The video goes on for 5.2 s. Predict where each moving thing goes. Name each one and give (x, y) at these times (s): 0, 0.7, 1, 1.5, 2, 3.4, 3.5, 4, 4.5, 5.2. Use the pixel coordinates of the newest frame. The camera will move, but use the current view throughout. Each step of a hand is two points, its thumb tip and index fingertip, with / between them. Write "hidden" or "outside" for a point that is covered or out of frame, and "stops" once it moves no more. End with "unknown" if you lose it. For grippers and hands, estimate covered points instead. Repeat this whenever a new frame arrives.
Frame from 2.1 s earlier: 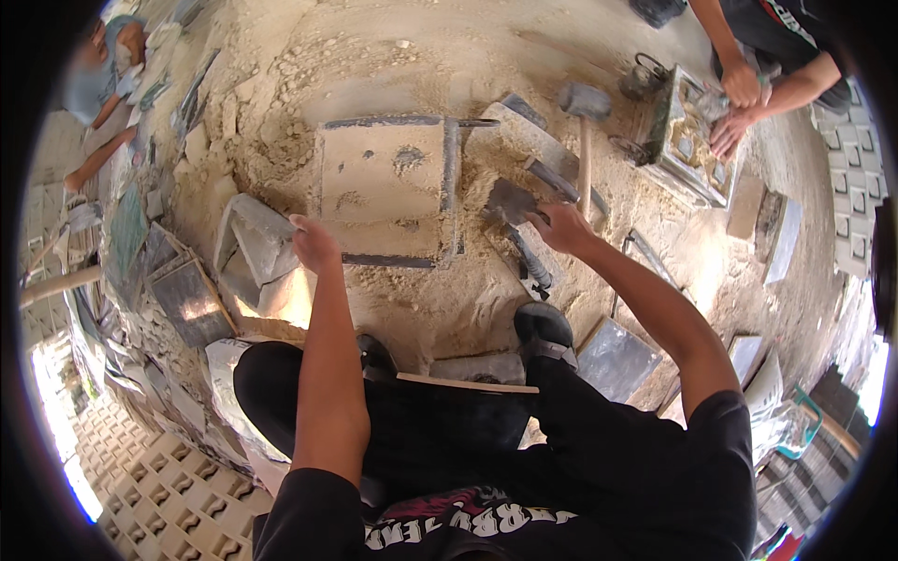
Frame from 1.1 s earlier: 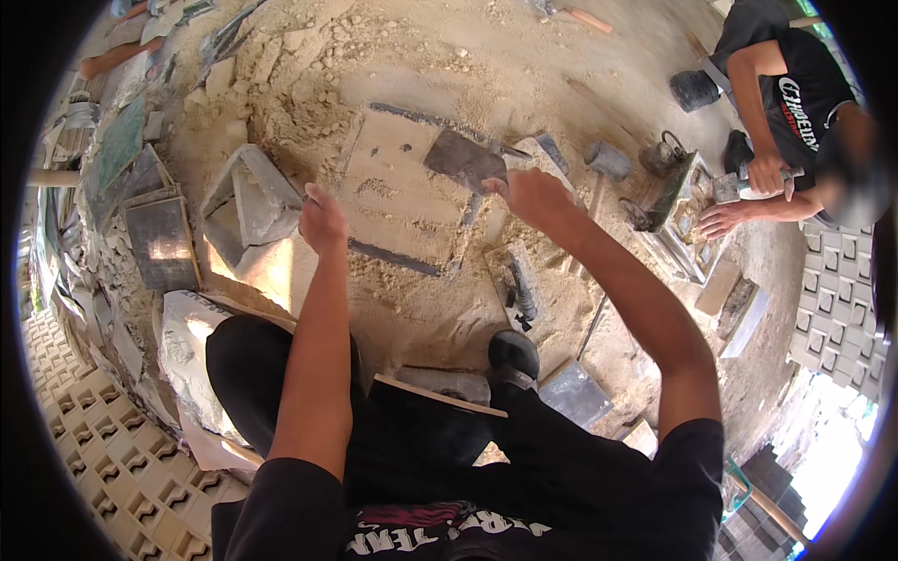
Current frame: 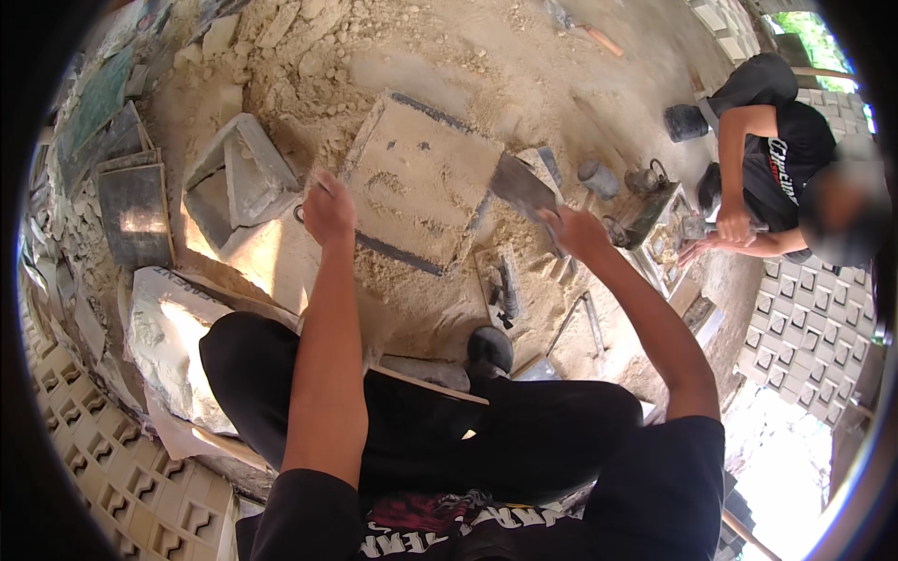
flat square-bladed metal trowel: (528, 189) (530, 183) (519, 206) (551, 240) (526, 250) (539, 229) (535, 204) (447, 115) (524, 163) (475, 132)
right hand: (541, 212)/(555, 214) (545, 203)/(558, 210) (535, 229)/(547, 230) (560, 261)/(572, 273) (531, 268)/(536, 282) (545, 247)/(554, 260) (542, 227)/(552, 243) (477, 145)/(500, 160) (534, 186)/(551, 202) (493, 158)/(507, 169)

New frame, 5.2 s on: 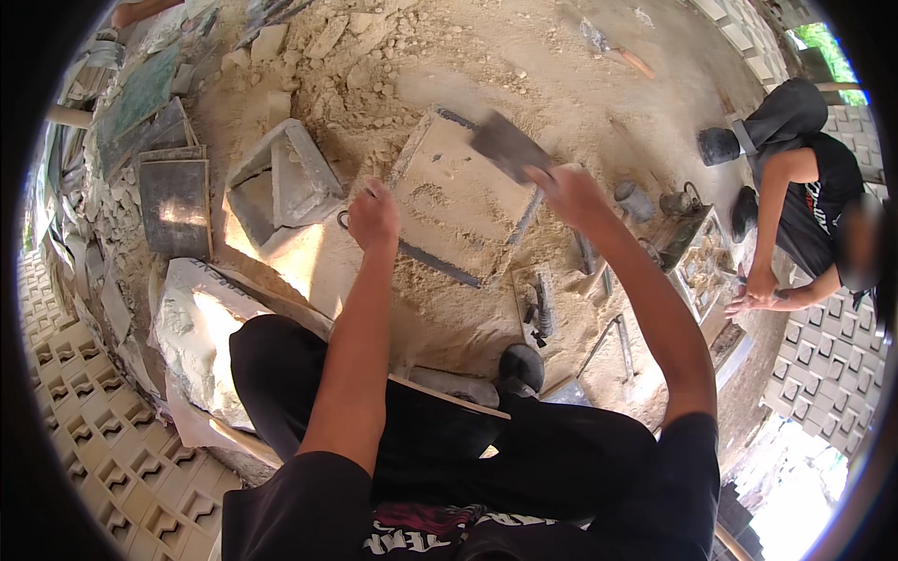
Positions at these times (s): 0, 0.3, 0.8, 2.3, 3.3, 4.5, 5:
flat square-bladed metal trowel: (514, 150) (533, 187) (466, 140) (459, 129) (550, 205) (496, 169) (472, 142)
left hand: (370, 178)/(376, 199) (368, 177)/(374, 197) (409, 174)/(386, 151) (473, 148)/(452, 119) (569, 244)/(554, 200) (400, 130)/(403, 155) (399, 130)/(412, 126)
right hand: (531, 175)/(544, 188) (560, 219)/(552, 207) (492, 159)/(518, 175) (477, 154)/(495, 162) (566, 233)/(578, 249) (534, 204)/(548, 196) (504, 170)/(522, 172)

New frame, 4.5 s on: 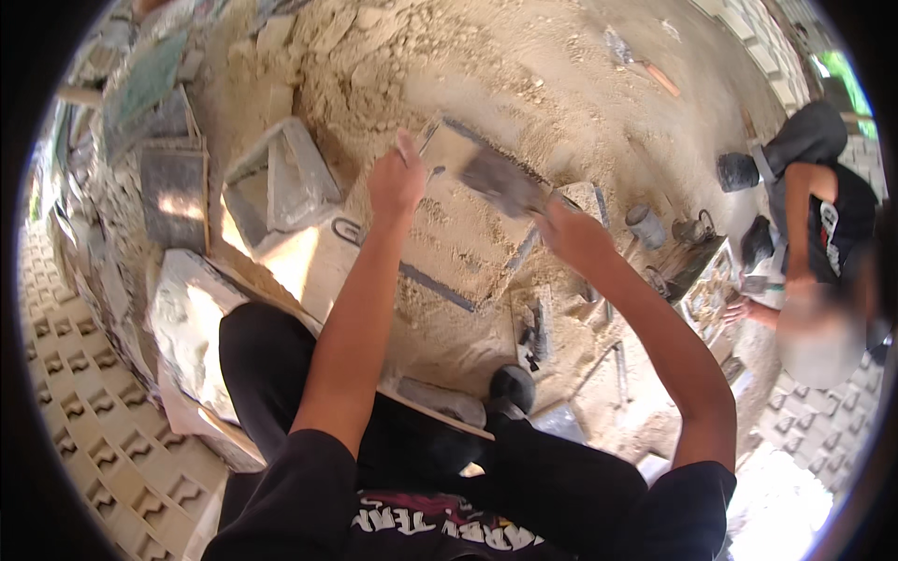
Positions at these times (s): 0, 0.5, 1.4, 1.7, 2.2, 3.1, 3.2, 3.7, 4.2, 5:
flat square-bladed metal trowel: (505, 184) (481, 153) (717, 160) (614, 241) (565, 264) (566, 245) (570, 244) (554, 93) (436, 76) (426, 78)
left hand: (406, 135)/(409, 161) (405, 134)/(419, 130) (376, 171)/(376, 188) (386, 207)/(389, 218) (387, 194)/(375, 194) (391, 198)/(374, 200) (396, 198)/(374, 200) (434, 132)/(428, 135) (439, 155)/(424, 147) (438, 155)/(421, 149)
right hand: (542, 225)/(558, 217) (512, 186)/(532, 189) (693, 225)/(711, 226) (566, 249)/(565, 260) (520, 255)/(517, 266) (519, 253)/(523, 267) (524, 252)/(531, 266) (560, 131)/(584, 151) (444, 82)/(464, 88) (430, 82)/(452, 91)

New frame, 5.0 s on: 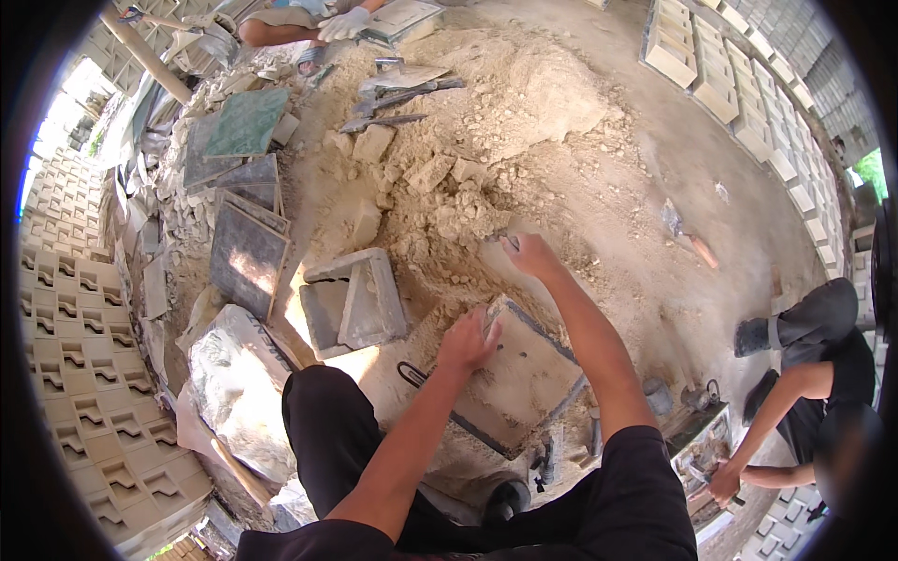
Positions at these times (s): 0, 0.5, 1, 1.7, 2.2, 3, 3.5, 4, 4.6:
flat square-bladed metal trowel: (500, 236) (549, 269) (565, 389) (500, 394) (519, 369) (536, 390) (465, 394) (467, 409) (537, 323)
left hand: (498, 322)/(483, 307) (491, 312)/(485, 300) (465, 309)/(471, 294) (456, 357)/(457, 331) (519, 370)/(522, 336) (546, 390)/(549, 350) (479, 397)/(476, 359) (468, 387)/(437, 359) (549, 292)/(524, 255)
right hand: (503, 242)/(520, 252) (565, 296)/(581, 309) (566, 416)/(587, 414) (511, 433)/(530, 430) (528, 394)/(544, 396) (525, 424)/(536, 427) (455, 428)/(467, 431) (483, 440)/(508, 434) (553, 350)/(574, 355)

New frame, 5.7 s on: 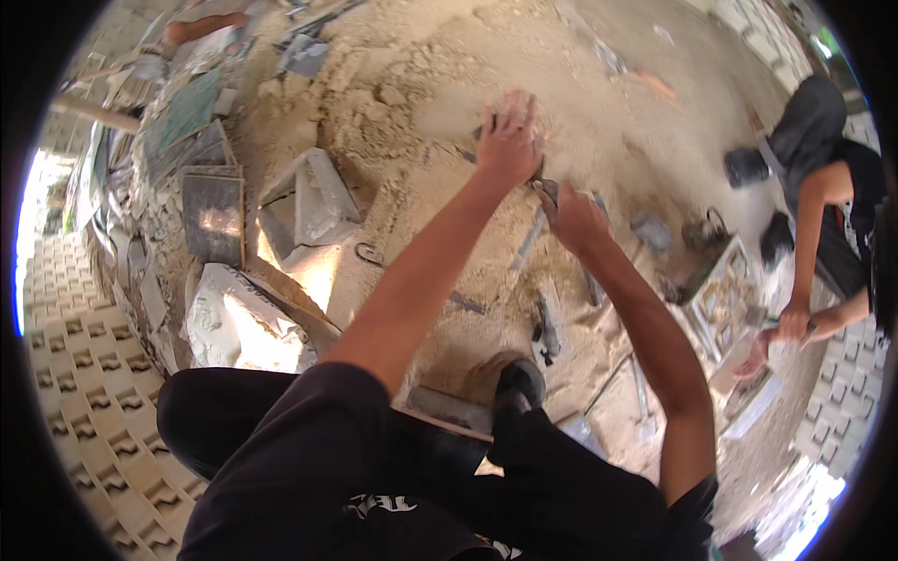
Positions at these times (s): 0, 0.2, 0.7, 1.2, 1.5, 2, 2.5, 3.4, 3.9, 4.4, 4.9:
flat square-bladed metal trowel: (525, 157) (488, 288) (506, 298) (495, 293) (526, 172) (527, 177) (531, 175) (508, 255) (477, 246) (479, 262) (491, 281)
left hand: (543, 137)/(527, 98) (517, 250)/(507, 211) (538, 270)/(534, 231) (534, 258)/(528, 217) (556, 149)/(548, 110) (554, 156)/(546, 117) (565, 145)/(558, 107) (558, 235)/(558, 194) (516, 219)/(508, 177) (522, 226)/(514, 186) (536, 245)/(532, 207)
right hand: (541, 198)/(561, 201) (523, 325)/(538, 323) (534, 332)/(547, 325) (525, 334)/(543, 333) (556, 205)/(571, 212) (549, 217)/(563, 224) (556, 216)/(571, 226) (544, 298)/(559, 301) (525, 287)/(536, 280) (517, 304)/(539, 299) (525, 320)/(547, 316)

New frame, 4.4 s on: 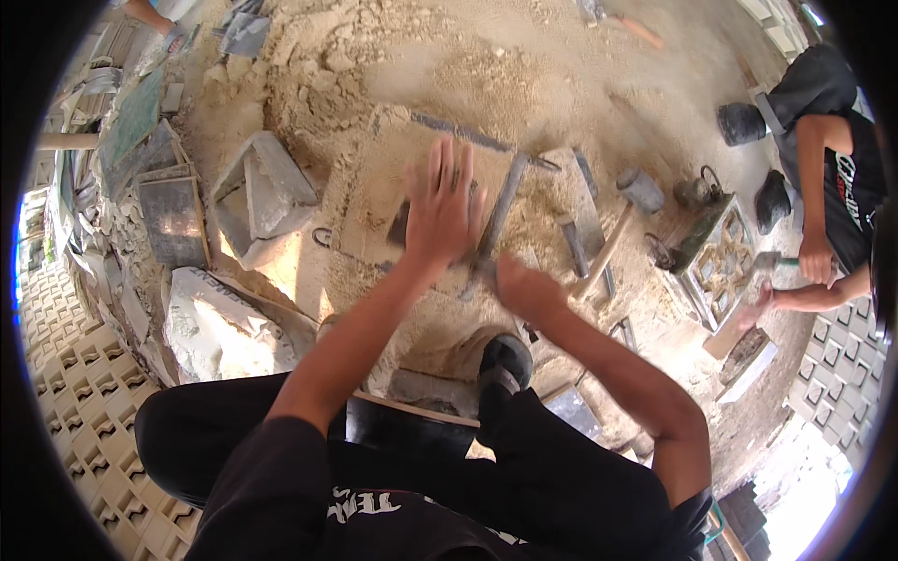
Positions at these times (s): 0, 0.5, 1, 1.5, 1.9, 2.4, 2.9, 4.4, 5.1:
flat square-bladed metal trowel: (438, 236) (453, 256) (477, 243) (489, 232) (569, 79) (503, 109) (494, 94) (476, 231) (453, 294)
left hand: (482, 190)/(468, 145) (500, 211)/(491, 168) (518, 209)/(510, 162) (539, 191)/(529, 144) (476, 63)/(453, 34) (414, 129)/(388, 97) (407, 128)/(384, 97) (487, 246)/(472, 200) (456, 316)/(441, 271)
right hand: (486, 277)/(510, 268) (497, 294)/(522, 286) (513, 293)/(532, 291) (524, 274)/(545, 277) (595, 131)/(610, 139) (539, 122)/(550, 118) (529, 118)/(543, 113) (502, 272)/(519, 270) (491, 320)/(507, 312)

